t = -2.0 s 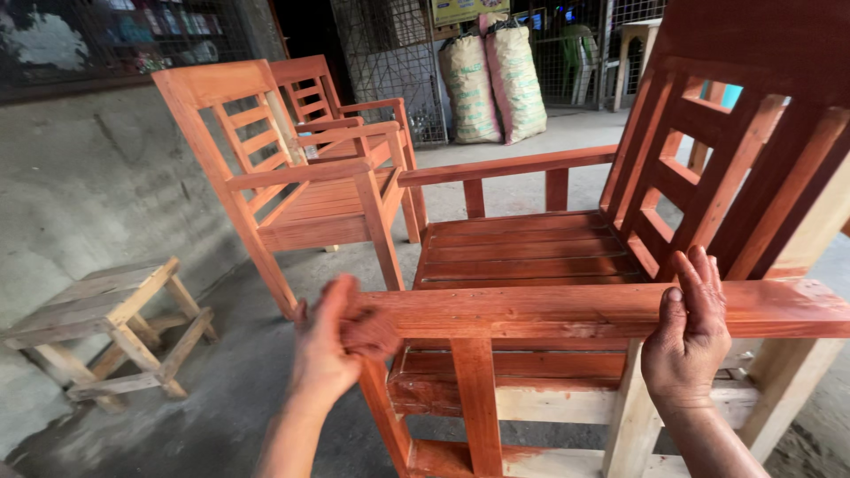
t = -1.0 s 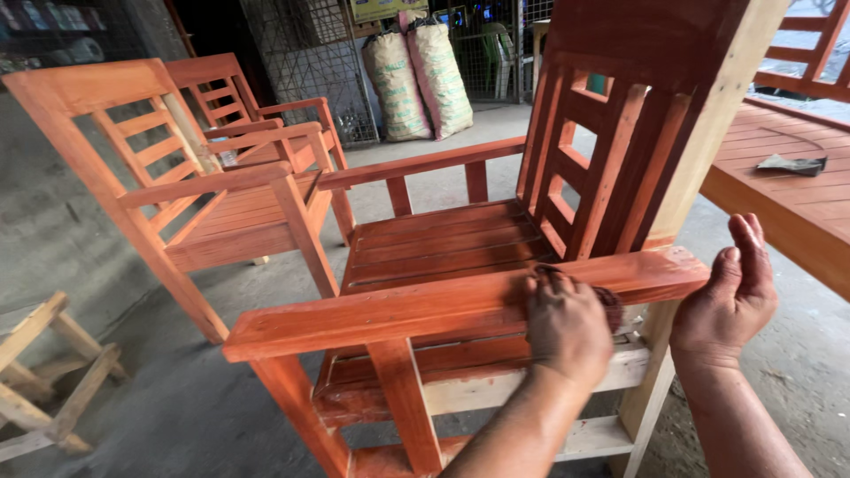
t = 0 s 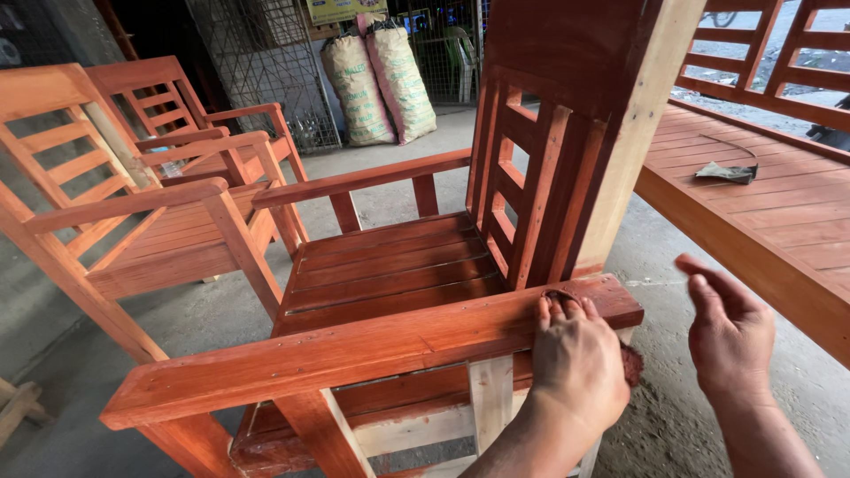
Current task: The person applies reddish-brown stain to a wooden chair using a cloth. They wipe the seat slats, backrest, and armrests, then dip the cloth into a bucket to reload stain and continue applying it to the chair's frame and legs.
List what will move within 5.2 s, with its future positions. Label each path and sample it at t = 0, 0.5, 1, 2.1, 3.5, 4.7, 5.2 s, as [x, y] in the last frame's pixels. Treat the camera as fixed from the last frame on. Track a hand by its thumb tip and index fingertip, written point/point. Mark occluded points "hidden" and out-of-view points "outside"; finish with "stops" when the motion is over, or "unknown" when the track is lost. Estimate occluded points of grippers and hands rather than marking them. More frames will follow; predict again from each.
stain-soaked reddish-brown cloth: [598, 340] [752, 431] outside outside outside outside outside
left hand: [612, 362]/[578, 292] [771, 465]/[688, 338] outside outside outside outside outside
right hand: [695, 279]/[682, 263] [734, 427]/[712, 392] outside outside outside outside outside

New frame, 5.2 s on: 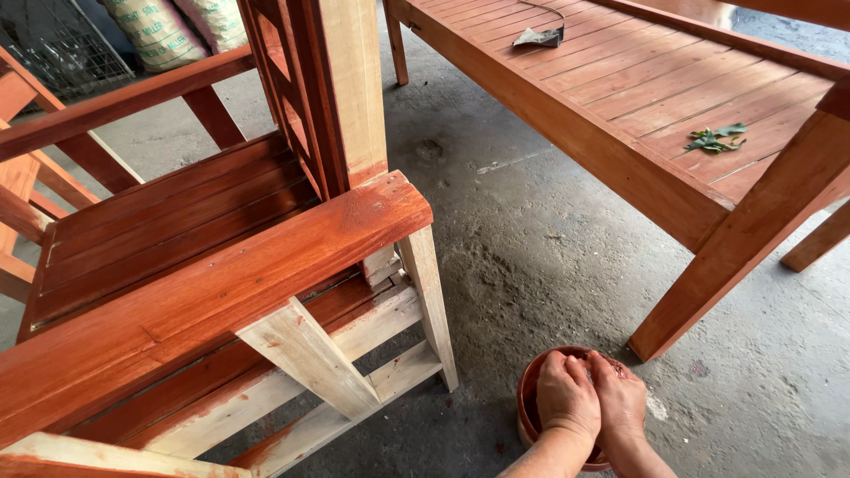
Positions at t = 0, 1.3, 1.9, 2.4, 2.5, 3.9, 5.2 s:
stain-soaked reddish-brown cloth: [590, 369] [598, 367] [578, 368] [573, 324] [568, 312] [474, 130] [410, 91]
left hand: [574, 351]/[574, 361] [582, 347]/[579, 359] [589, 356]/[559, 323] [608, 366]/[536, 288] [595, 354]/[537, 297] [432, 199]/[413, 153] [389, 240]/[378, 197]
right hand: [595, 349]/[588, 353] [613, 340]/[603, 353] [585, 361]/[575, 341] [588, 300]/[585, 298] [587, 285]/[583, 285] [481, 129]/[487, 108] [428, 124]/[418, 77]

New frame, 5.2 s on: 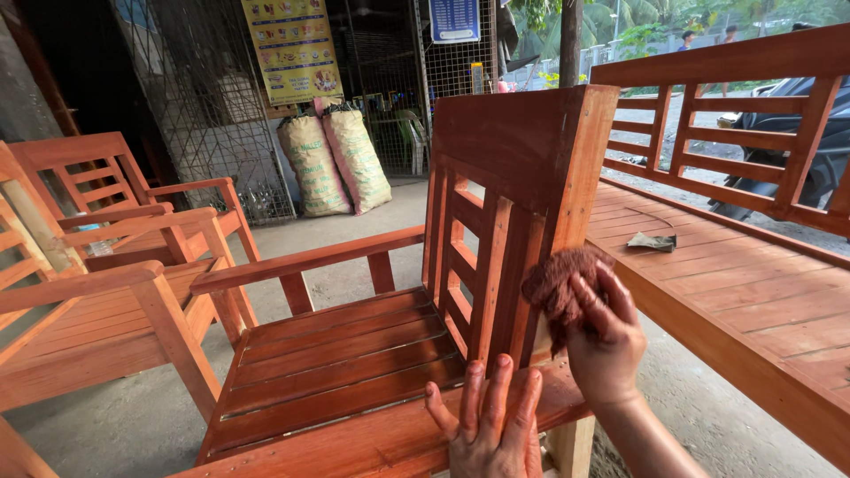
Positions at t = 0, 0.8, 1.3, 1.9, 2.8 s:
stain-soaked reddish-brown cloth: [563, 287] [592, 132] [564, 308] [577, 284] [586, 371]
right hand: [574, 313]/[574, 279] [613, 167]/[608, 131] [564, 325]/[562, 311] [602, 297]/[583, 268] [582, 360]/[562, 335]

